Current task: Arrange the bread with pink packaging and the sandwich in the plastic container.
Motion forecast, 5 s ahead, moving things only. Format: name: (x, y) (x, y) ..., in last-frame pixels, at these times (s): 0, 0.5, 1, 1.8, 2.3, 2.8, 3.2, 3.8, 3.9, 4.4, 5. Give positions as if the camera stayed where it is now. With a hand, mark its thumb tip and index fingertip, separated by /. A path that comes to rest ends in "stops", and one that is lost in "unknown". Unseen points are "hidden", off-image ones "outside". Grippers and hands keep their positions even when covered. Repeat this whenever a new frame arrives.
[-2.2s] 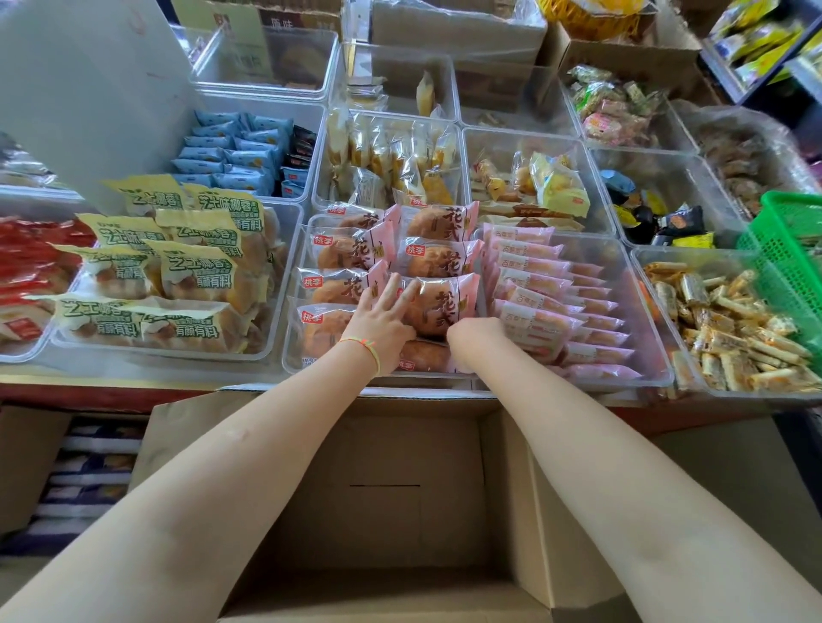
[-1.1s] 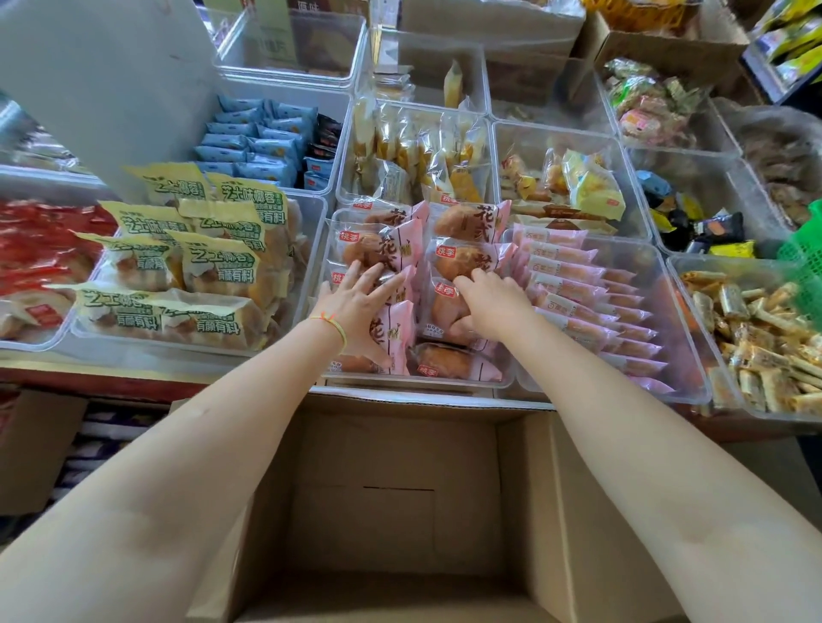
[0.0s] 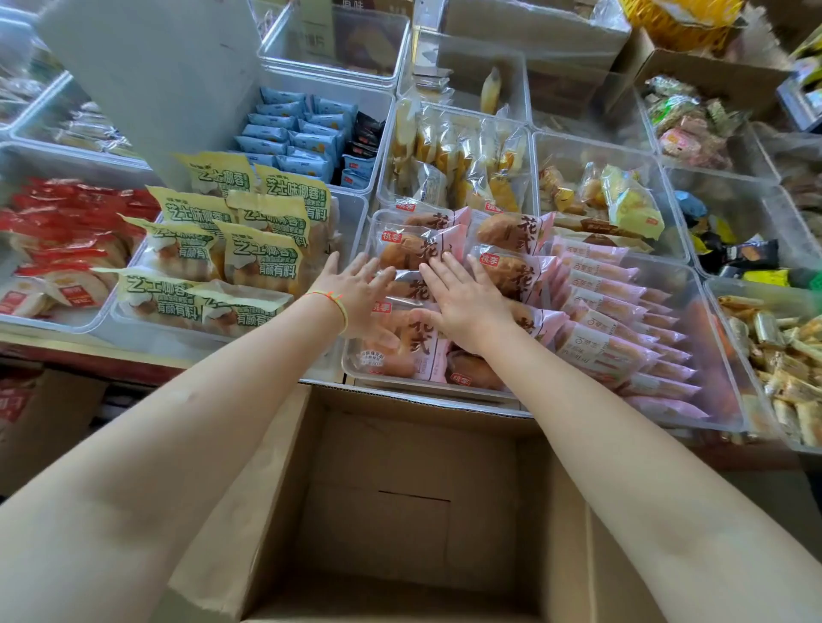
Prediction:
pink-wrapped round bread: (399, 346) (428, 345) (424, 327) stops
pink-wrapped round bread: (524, 321) (496, 317) (487, 317) (500, 328) stops
left hand: (404, 339)/(392, 258) (440, 371)/(448, 278) (459, 338)/(439, 258) (419, 246)/(422, 209) (372, 217)/(376, 218) (409, 209)/(419, 189) (417, 216)/(416, 201) (486, 275)/(482, 219) (494, 285)/(494, 226) (487, 285)/(475, 233) (478, 262)/(489, 224)
right hand: (411, 306)/(425, 260) (491, 335)/(507, 290) (464, 317)/(501, 255) (463, 247)/(467, 212) (469, 234)/(459, 236) (444, 209)/(445, 206) (429, 223)/(431, 209) (485, 233)/(489, 221) (486, 234)/(484, 222) (478, 233)/(481, 213) (493, 287)/(502, 256)

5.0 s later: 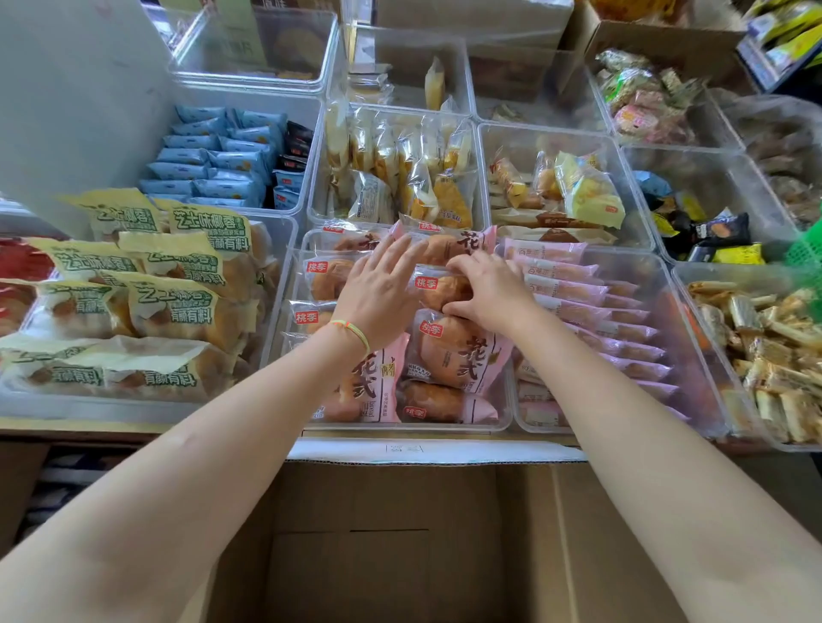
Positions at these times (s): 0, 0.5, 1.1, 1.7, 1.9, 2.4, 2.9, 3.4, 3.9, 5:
pink-wrapped round bread: (366, 383) (366, 383) (366, 383) (366, 383) (366, 383) (366, 383) (318, 400) (326, 391) (329, 392) (337, 387)
pink-wrapped round bread: (456, 351) (466, 353) (457, 361) (439, 339) (436, 343) (438, 344) (440, 356) stops
pink-wrapped round bread: (444, 289) (436, 273) (449, 286) (451, 296) stops
left hand: (415, 282)/(423, 238) (468, 365)/(466, 291) (465, 353)/(460, 287) (415, 371)/(417, 295) (420, 371)/(420, 304) (383, 374)/(374, 300) (338, 396)/(333, 316) (322, 408)/(319, 340) (307, 394)/(305, 350) (303, 350)/(292, 350)
right hand: (438, 306)/(447, 269) (460, 250)/(454, 253) (480, 296)/(472, 279) (442, 365)/(442, 308) (440, 354)/(445, 295) (433, 340)/(454, 301) (368, 305)/(376, 288) (376, 297)/(383, 290) (361, 377)/(365, 344) (383, 338)/(390, 330)

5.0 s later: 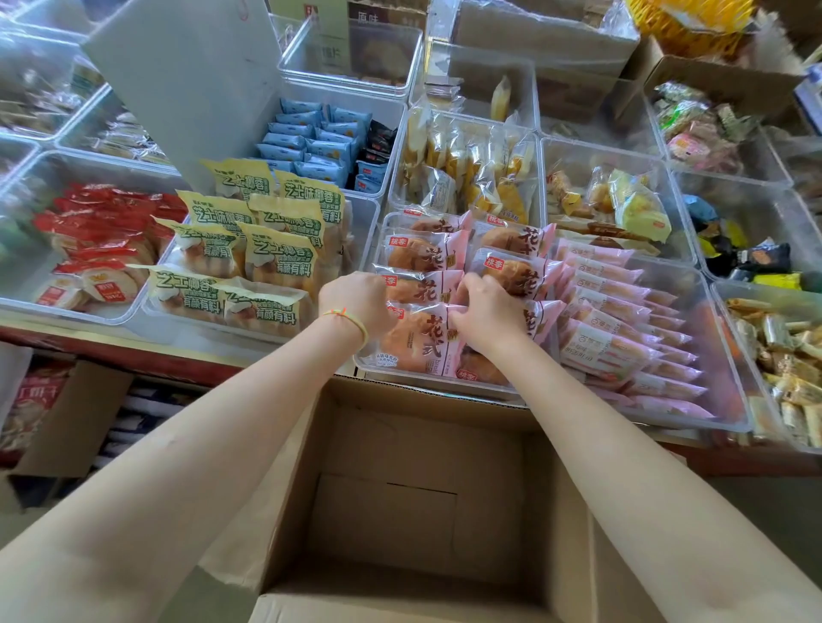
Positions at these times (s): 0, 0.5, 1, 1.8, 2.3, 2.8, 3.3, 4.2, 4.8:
left hand: (389, 304)/(379, 304) (421, 342)/(414, 359) (436, 349)/(417, 260) (456, 318)/(431, 261) (456, 284)/(443, 236) (462, 291)/(447, 233) (478, 283)/(468, 241) (435, 275)/(425, 239) (380, 230)/(386, 237)
right hand: (453, 304)/(459, 299) (425, 332)/(424, 341) (465, 269)/(464, 264) (454, 269)/(456, 236) (427, 226)/(422, 222) (408, 229)/(414, 224) (488, 248)/(497, 230) (474, 225)/(472, 228) (479, 233)/(472, 235)

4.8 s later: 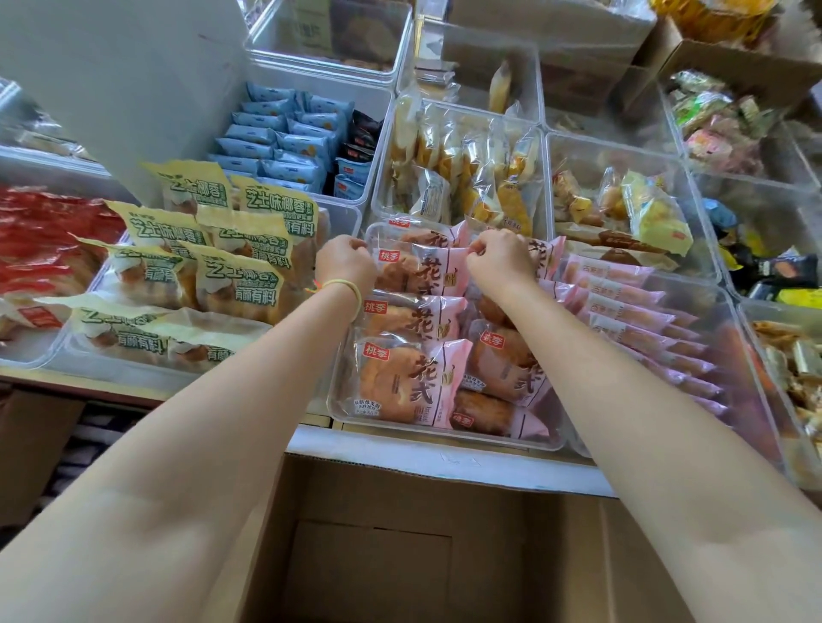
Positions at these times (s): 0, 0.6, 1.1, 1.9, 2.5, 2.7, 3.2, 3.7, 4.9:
pink-wrapped round bread: (407, 380) (407, 380) (407, 380) (407, 380) (399, 382) (398, 388) (432, 413) stops
pink-wrapped round bread: (532, 307) (532, 307) (532, 307) (532, 307) (532, 307) (532, 307) (532, 307) hidden (508, 306)
left hand: (362, 247)/(369, 254) (354, 247)/(367, 256) (367, 268)/(364, 261) (349, 276)/(358, 267) (344, 333)/(343, 336) (338, 337)/(338, 332) (444, 397)/(434, 289) (456, 375)/(449, 295) (491, 335)/(474, 265)
right hand: (478, 251)/(469, 251) (484, 256)/(483, 255) (461, 275)/(463, 273) (487, 293)/(477, 298) (461, 334)/(461, 343) (460, 337)/(466, 344) (465, 297)/(456, 292) (483, 297)/(487, 289) (492, 327)/(503, 269)

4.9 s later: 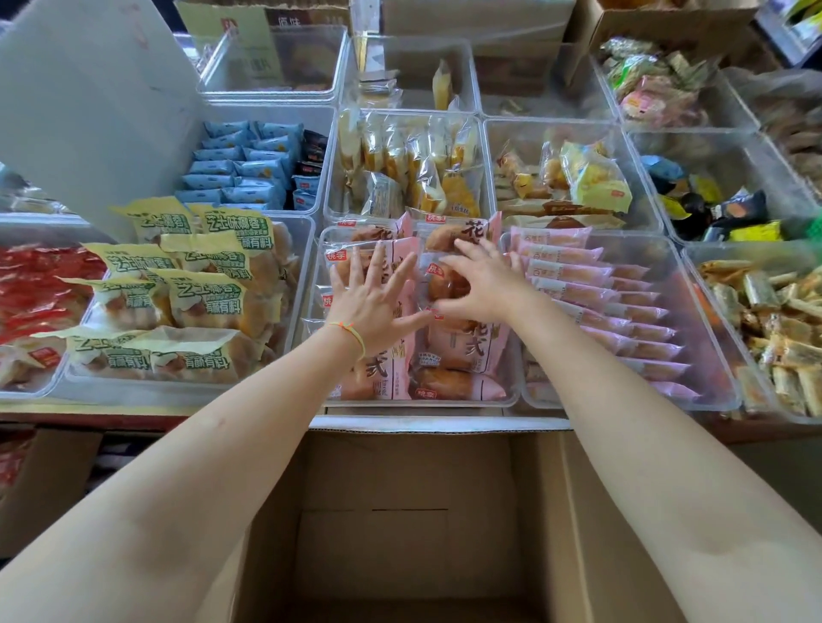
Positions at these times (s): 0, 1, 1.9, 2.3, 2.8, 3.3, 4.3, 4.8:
pink-wrapped round bread: (447, 281) (461, 280) stops
left hand: (432, 309)/(411, 249) (432, 336)/(418, 343) (420, 389)/(414, 398) (413, 370)/(411, 292) (405, 384)/(403, 294) (405, 276)/(387, 233) (436, 282)/(424, 303) (542, 338)/(532, 323)
right hand: (436, 302)/(442, 250) (473, 340)/(489, 346) (523, 381)/(499, 355) (474, 361)/(460, 298) (457, 346)/(431, 303) (420, 268)/(428, 230) (515, 301)/(517, 322) (615, 304)/(601, 309)

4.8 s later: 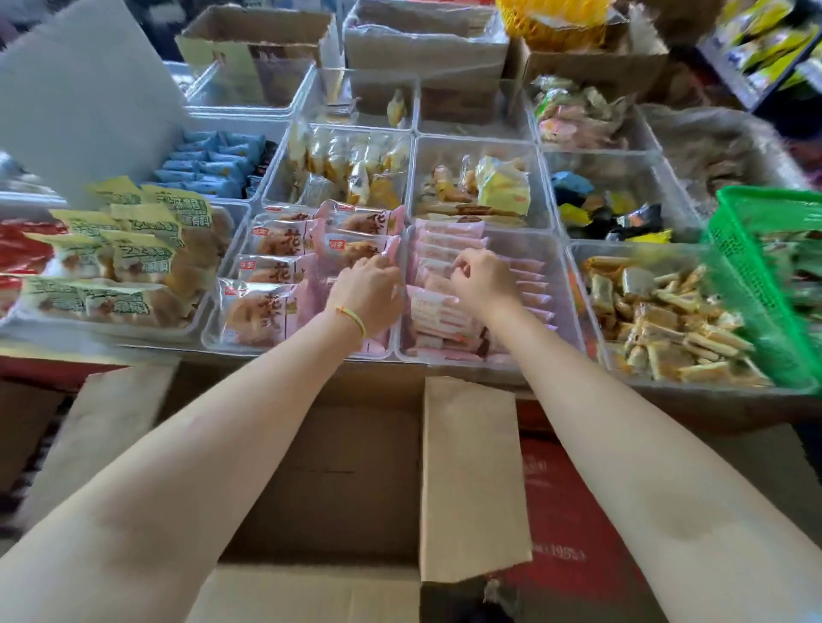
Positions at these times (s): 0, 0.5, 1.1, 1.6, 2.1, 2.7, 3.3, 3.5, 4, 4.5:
pink-wrapped sandwich: (441, 313) (466, 325) (462, 318) (454, 322) (461, 312) (456, 305) (458, 310) (455, 311) (449, 312) (448, 315)
left hand: (397, 293)/(397, 285) (442, 324)/(444, 285) (447, 307)/(441, 274) (456, 309)/(434, 275) (460, 327)/(453, 244) (461, 323)/(450, 244) (471, 311)/(458, 248) (472, 314)/(459, 241) (477, 302)/(466, 241) (476, 303)/(466, 242)
right hand: (462, 269)/(456, 276) (472, 317)/(499, 291) (475, 285)/(484, 270) (463, 302)/(479, 289) (452, 322)/(490, 270) (450, 318)/(480, 244) (457, 236)/(462, 245) (467, 234)/(466, 241) (478, 220)/(472, 233) (490, 246)/(482, 255)

